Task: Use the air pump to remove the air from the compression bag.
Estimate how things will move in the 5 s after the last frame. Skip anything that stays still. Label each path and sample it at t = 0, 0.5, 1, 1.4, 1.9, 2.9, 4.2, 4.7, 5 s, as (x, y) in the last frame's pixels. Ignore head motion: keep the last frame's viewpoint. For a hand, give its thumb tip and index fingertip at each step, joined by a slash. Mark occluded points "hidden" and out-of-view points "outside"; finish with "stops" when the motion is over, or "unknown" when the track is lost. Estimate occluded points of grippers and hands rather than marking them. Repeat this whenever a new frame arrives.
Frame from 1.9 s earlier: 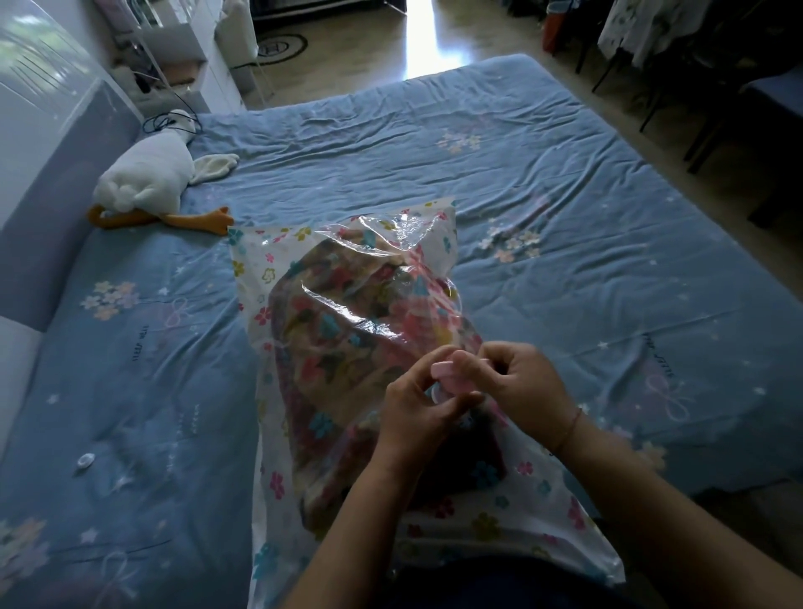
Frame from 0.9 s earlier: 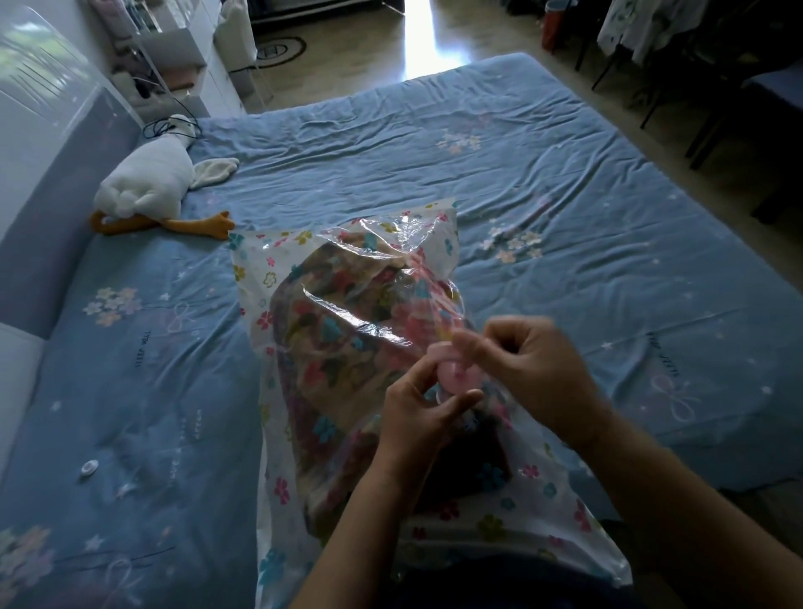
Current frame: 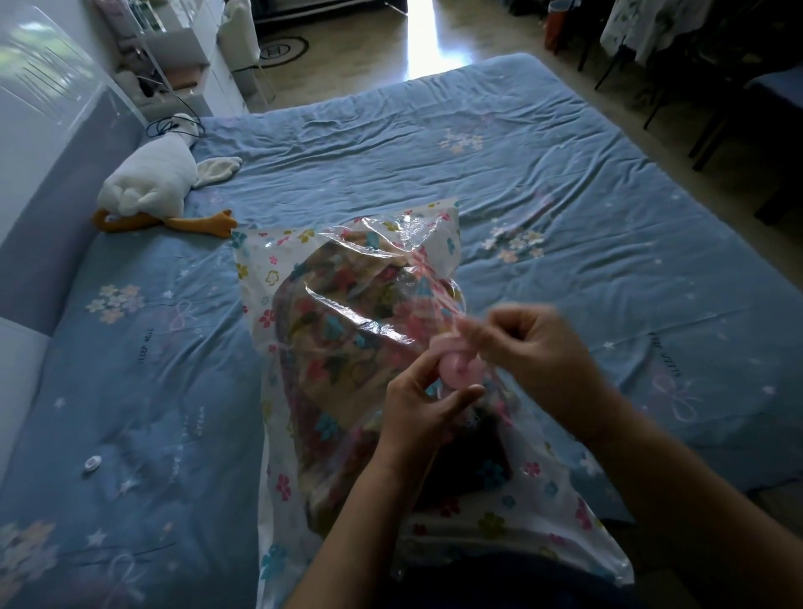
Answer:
pink hand air pump: (458, 364) (461, 353) (467, 355) (461, 360) (469, 355) stops
right hand: (455, 319)/(486, 356) (468, 290)/(503, 337) (483, 278)/(504, 328) (469, 299)/(497, 341) (494, 290)/(530, 335) (474, 319)/(507, 359) (498, 287)/(533, 335) (480, 299)/(512, 347) (470, 298)/(505, 345)

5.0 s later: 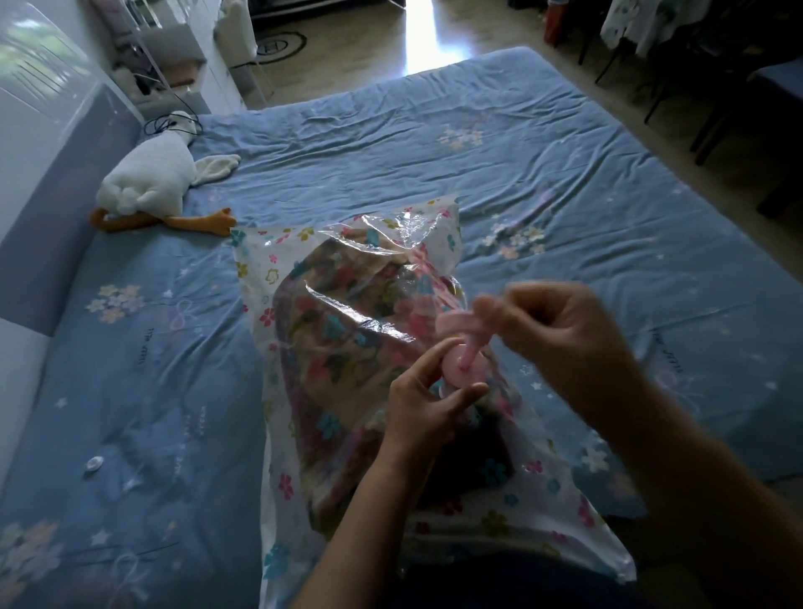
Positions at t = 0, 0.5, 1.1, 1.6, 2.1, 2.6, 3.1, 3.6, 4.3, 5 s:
pink hand air pump: (467, 353) (470, 353) (464, 367) (459, 378) (458, 383) (459, 381) (467, 361) (472, 356) (461, 376) (475, 354)
right hand: (473, 297)/(508, 343) (491, 290)/(520, 338) (464, 327)/(500, 366) (459, 346)/(496, 380) (454, 356)/(496, 377) (454, 350)/(505, 376) (470, 312)/(510, 351) (493, 301)/(541, 346) (464, 354)/(496, 379) (506, 282)/(529, 330)

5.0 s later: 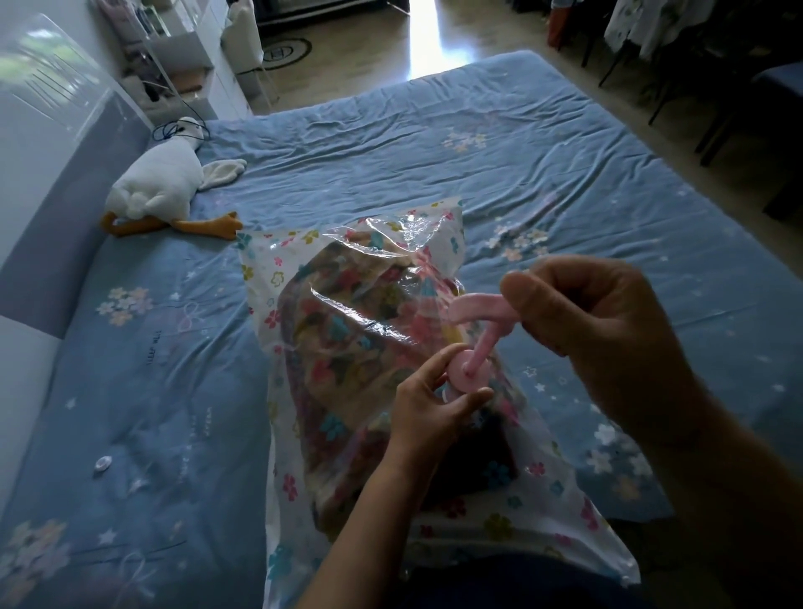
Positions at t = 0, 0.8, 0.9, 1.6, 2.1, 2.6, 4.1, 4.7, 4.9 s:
pink hand air pump: (476, 353) (466, 365) (472, 353) (463, 382) (463, 387) (465, 378) (472, 361) (464, 390) (469, 384)
left hand: (489, 389)/(462, 343) (485, 387)/(465, 351) (486, 387)/(463, 345) (487, 395)/(470, 353) (488, 399)/(471, 354) (483, 391)/(470, 346) (487, 397)/(468, 355) (485, 406)/(470, 365) (489, 407)/(473, 366)
right hand: (503, 281)/(528, 328) (465, 327)/(504, 364) (495, 299)/(523, 341) (457, 349)/(503, 378) (463, 360)/(501, 383) (466, 343)/(495, 378) (487, 304)/(524, 351) (463, 355)/(503, 389) (468, 344)/(507, 375)

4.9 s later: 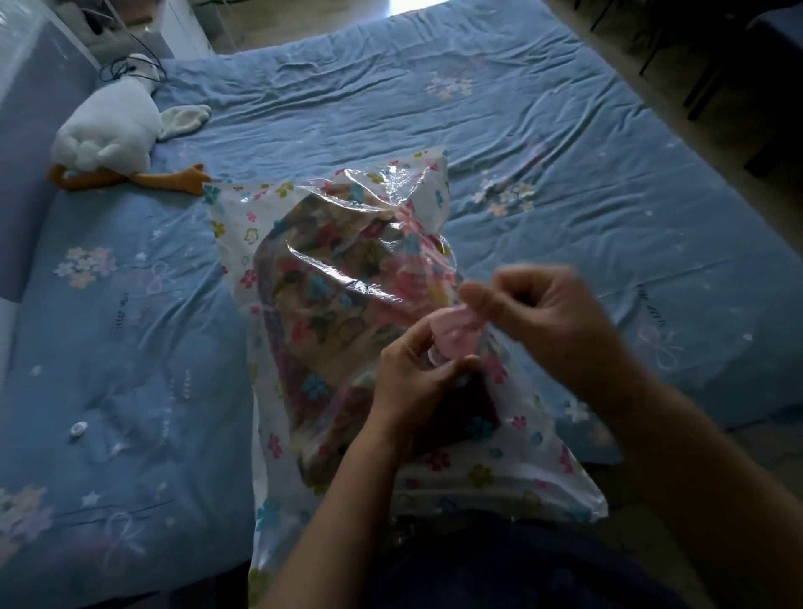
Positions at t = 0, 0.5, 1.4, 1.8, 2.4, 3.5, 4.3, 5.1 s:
pink hand air pump: (455, 335) (455, 323) (457, 317) (451, 320) (452, 316) (448, 356) (454, 346) (456, 320)
left hand: (475, 360)/(459, 318) (472, 353)/(454, 317) (478, 347)/(456, 309) (475, 347)/(457, 308) (469, 351)/(452, 311) (466, 372)/(461, 333) (474, 369)/(464, 334) (473, 353)/(459, 315)
right hand: (456, 288)/(496, 323) (464, 268)/(508, 308) (477, 260)/(523, 301) (452, 271)/(507, 308) (464, 259)/(499, 299) (441, 329)/(479, 355) (457, 319)/(485, 349) (468, 268)/(496, 304)

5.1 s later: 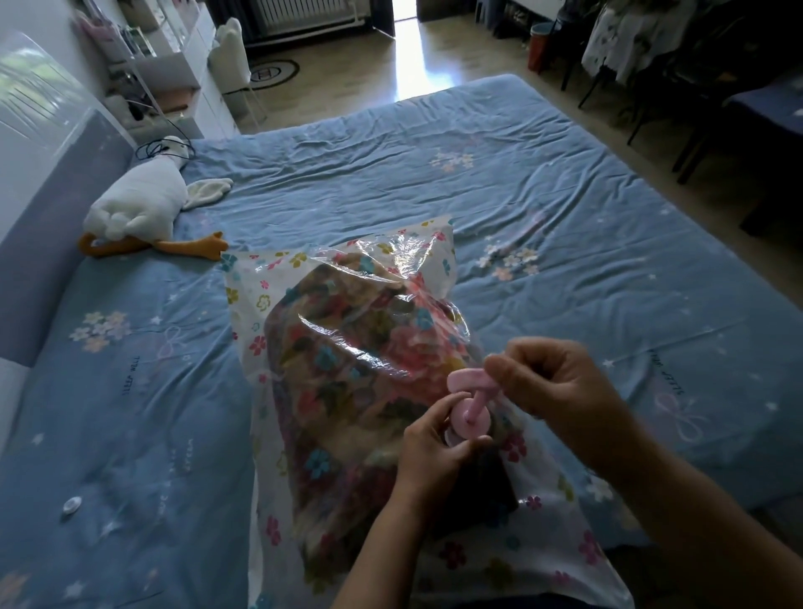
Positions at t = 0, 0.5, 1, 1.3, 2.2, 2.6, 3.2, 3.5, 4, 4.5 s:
pink hand air pump: (470, 407) (464, 422) (466, 431) (474, 406) (475, 412) (477, 413) (465, 450) (475, 432) (484, 424) (473, 428)
left hand: (488, 435)/(472, 394) (487, 442)/(473, 401) (492, 447)/(479, 402) (490, 433)/(475, 392) (493, 441)/(476, 395) (493, 444)/(468, 395) (490, 468)/(473, 422) (490, 458)/(467, 412) (495, 451)/(472, 404) (495, 450)/(483, 406)
right hand: (484, 366)/(513, 400) (476, 394)/(495, 418) (462, 422)/(494, 440) (510, 370)/(537, 401) (484, 367)/(528, 399) (485, 370)/(527, 397) (466, 443)/(501, 463) (496, 395)/(529, 430) (500, 390)/(530, 426) (475, 413)/(508, 435)

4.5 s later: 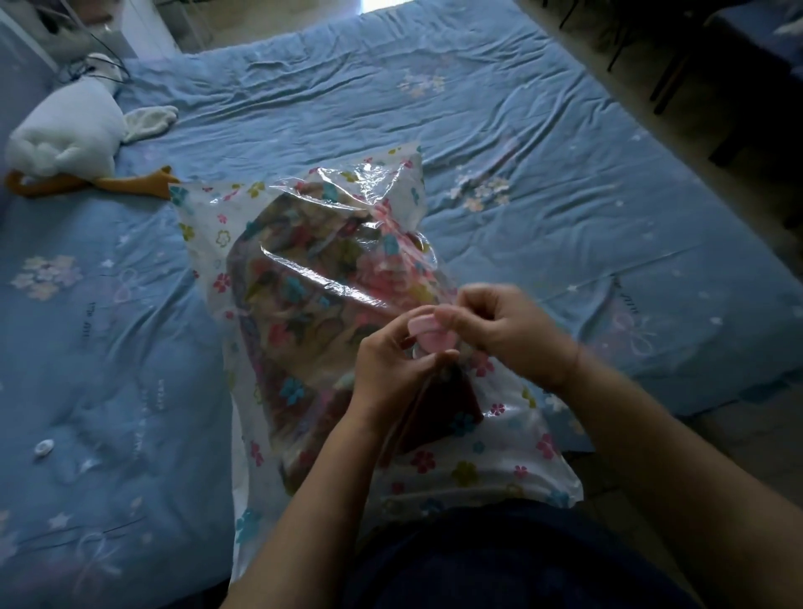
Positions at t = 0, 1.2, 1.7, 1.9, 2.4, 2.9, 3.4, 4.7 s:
pink hand air pump: (432, 333) (433, 301) (425, 316) (442, 284) (439, 293) (432, 313) (432, 321) (432, 303)
left hand: (455, 356)/(443, 315) (457, 331)/(430, 288) (451, 335)/(432, 288) (453, 332)/(423, 287) (456, 333)/(429, 287) (454, 339)/(431, 296) (457, 336)/(438, 294) (453, 328)/(430, 286)
right hand: (430, 312)/(464, 335) (434, 257)/(471, 299) (420, 290)/(466, 319) (460, 194)/(487, 255) (448, 228)/(479, 277) (433, 281)/(457, 321) (431, 292)/(471, 321) (426, 267)/(465, 307)

